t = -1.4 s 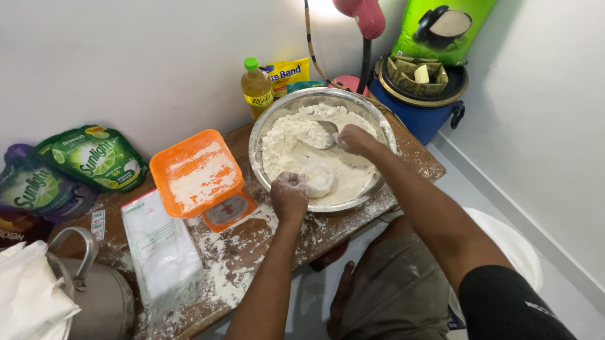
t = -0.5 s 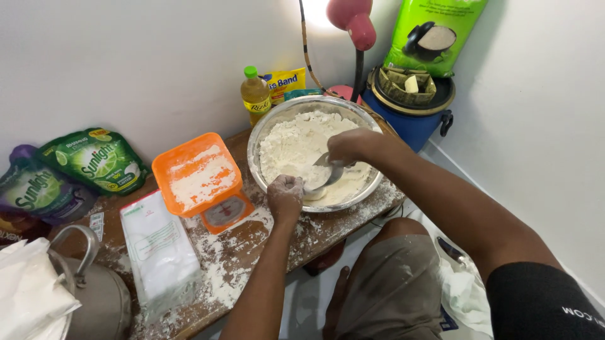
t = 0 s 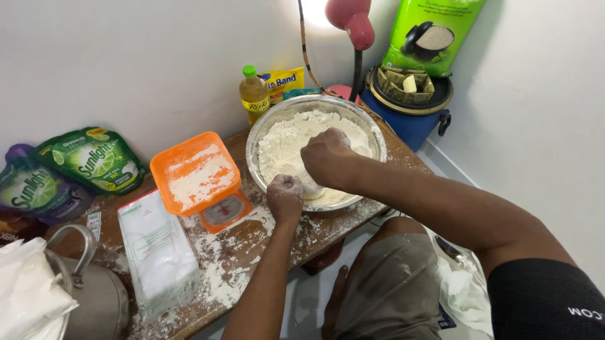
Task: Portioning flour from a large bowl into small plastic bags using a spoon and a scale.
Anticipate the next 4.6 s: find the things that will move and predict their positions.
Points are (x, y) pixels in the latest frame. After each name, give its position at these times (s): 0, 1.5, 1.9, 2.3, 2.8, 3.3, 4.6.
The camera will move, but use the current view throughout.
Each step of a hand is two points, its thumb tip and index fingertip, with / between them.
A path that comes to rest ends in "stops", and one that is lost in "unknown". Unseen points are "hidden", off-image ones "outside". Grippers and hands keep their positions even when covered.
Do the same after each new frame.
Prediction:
metal flour scoop: hidden (313, 149) (310, 144) (311, 148) (314, 145) (329, 154) (316, 160)
right hand: (321, 163)/(327, 165) (330, 174)/(336, 179) (323, 172)/(329, 180) (320, 177)/(328, 184) (322, 176)/(327, 181) (344, 174)/(351, 173) (328, 173)/(333, 175)

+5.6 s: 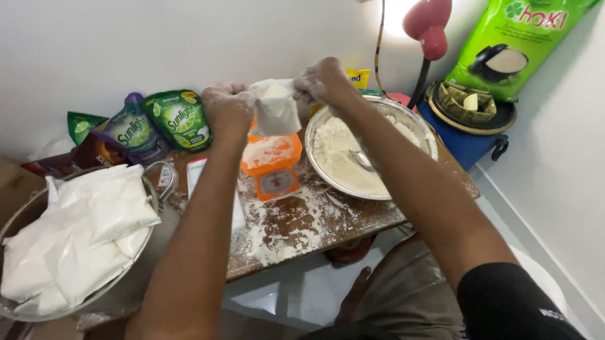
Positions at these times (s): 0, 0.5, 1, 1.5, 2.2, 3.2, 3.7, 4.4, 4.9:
small clear plastic bag of flour: (276, 108) (249, 131) (256, 138) (256, 139) (263, 140) (264, 137) (265, 141) stops
left hand: (246, 96)/(251, 93) (225, 123)/(226, 126) (236, 130)/(234, 132) (239, 128)/(234, 132) (245, 130)/(242, 133) (248, 134)/(248, 139) (245, 134)/(242, 139) (243, 130)/(238, 138) (240, 136)/(236, 143)
right hand: (295, 80)/(297, 86) (261, 106)/(263, 111) (268, 115)/(268, 120) (266, 116)/(268, 120) (273, 115)/(273, 119) (283, 122)/(281, 120) (279, 123)/(283, 122) (282, 119)/(284, 125) (284, 124)/(289, 130)

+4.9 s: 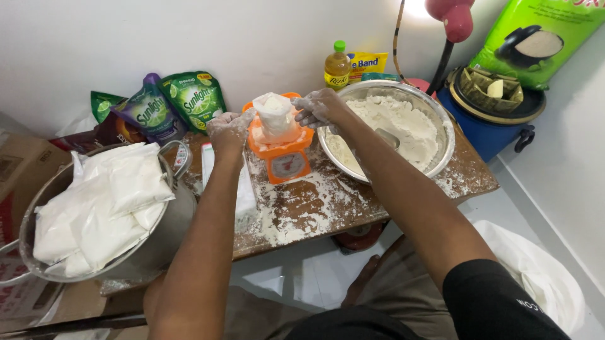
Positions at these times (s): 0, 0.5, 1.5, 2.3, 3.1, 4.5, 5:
small clear plastic bag of flour: (275, 116) (275, 116) (275, 116) (274, 118) (289, 135) (301, 206) (300, 200)
left hand: (250, 112)/(246, 119) (253, 137)/(252, 147) (242, 131)/(242, 141) (253, 110)/(252, 112) (264, 112)/(263, 118) (287, 201)/(283, 201) (288, 193)/(286, 194)
right hand: (294, 100)/(299, 107) (318, 123)/(322, 130) (315, 112)/(317, 116) (289, 100)/(288, 104) (305, 108)/(304, 111) (319, 203)/(322, 197) (308, 185)/(307, 188)

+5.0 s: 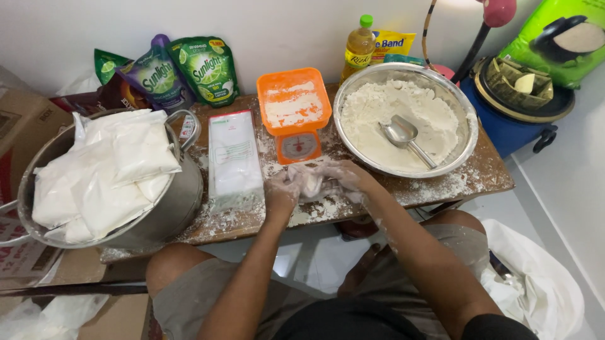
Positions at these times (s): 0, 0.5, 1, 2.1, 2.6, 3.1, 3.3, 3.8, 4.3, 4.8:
left hand: (299, 176)/(296, 177) (294, 186)/(289, 185) (292, 184)/(290, 178) (299, 175)/(295, 172) (294, 171)/(286, 168) (295, 172)/(289, 170) (292, 168)/(287, 167) (280, 162)/(277, 159) (296, 172)/(301, 173) (298, 168)/(296, 171)
right hand: (320, 170)/(318, 172) (324, 174)/(329, 174) (321, 175)/(329, 172) (326, 165)/(328, 156) (327, 163)/(326, 157) (333, 161)/(331, 152) (335, 147)/(333, 143) (321, 186)/(315, 170) (323, 156)/(316, 165) (311, 182)/(314, 178)

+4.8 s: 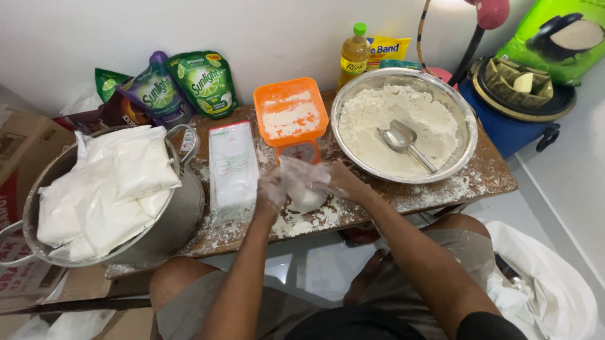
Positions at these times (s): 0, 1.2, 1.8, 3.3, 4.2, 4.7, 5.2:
right hand: (310, 188)/(313, 184) (320, 162)/(312, 161) (317, 177)/(315, 162) (320, 170)/(317, 170) (320, 169)/(320, 164) (316, 177)/(315, 173) (311, 175)/(312, 169)

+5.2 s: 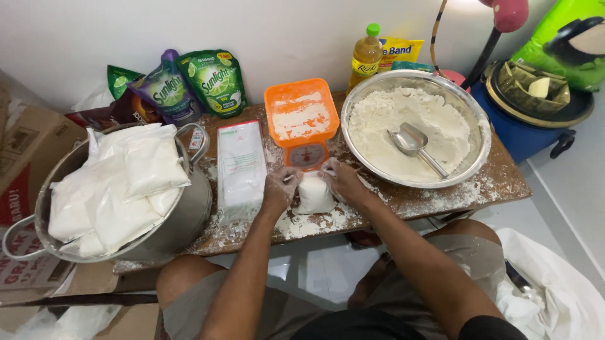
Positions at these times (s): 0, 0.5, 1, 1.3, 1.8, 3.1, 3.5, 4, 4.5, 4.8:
small clear plastic bag of flour: (315, 193) (315, 197) (272, 205) (156, 190) (48, 173) (48, 164) (50, 158) (57, 167) (60, 183) (60, 183)
left hand: (300, 177)/(299, 171) (309, 174)/(306, 176) (263, 179)/(263, 186) (178, 224)/(150, 193) (7, 170)/(16, 185) (57, 165)/(60, 152) (57, 171)/(54, 152) (64, 165)/(57, 155) (156, 187)/(156, 174) (242, 222)/(231, 198)
right hand: (319, 177)/(319, 171) (318, 176)/(323, 169) (271, 175)/(278, 171) (162, 152)/(171, 152) (68, 144)/(68, 147) (87, 159)/(89, 154) (82, 165)/(89, 162) (98, 161)/(92, 153) (214, 177)/(199, 161) (266, 213)/(256, 199)

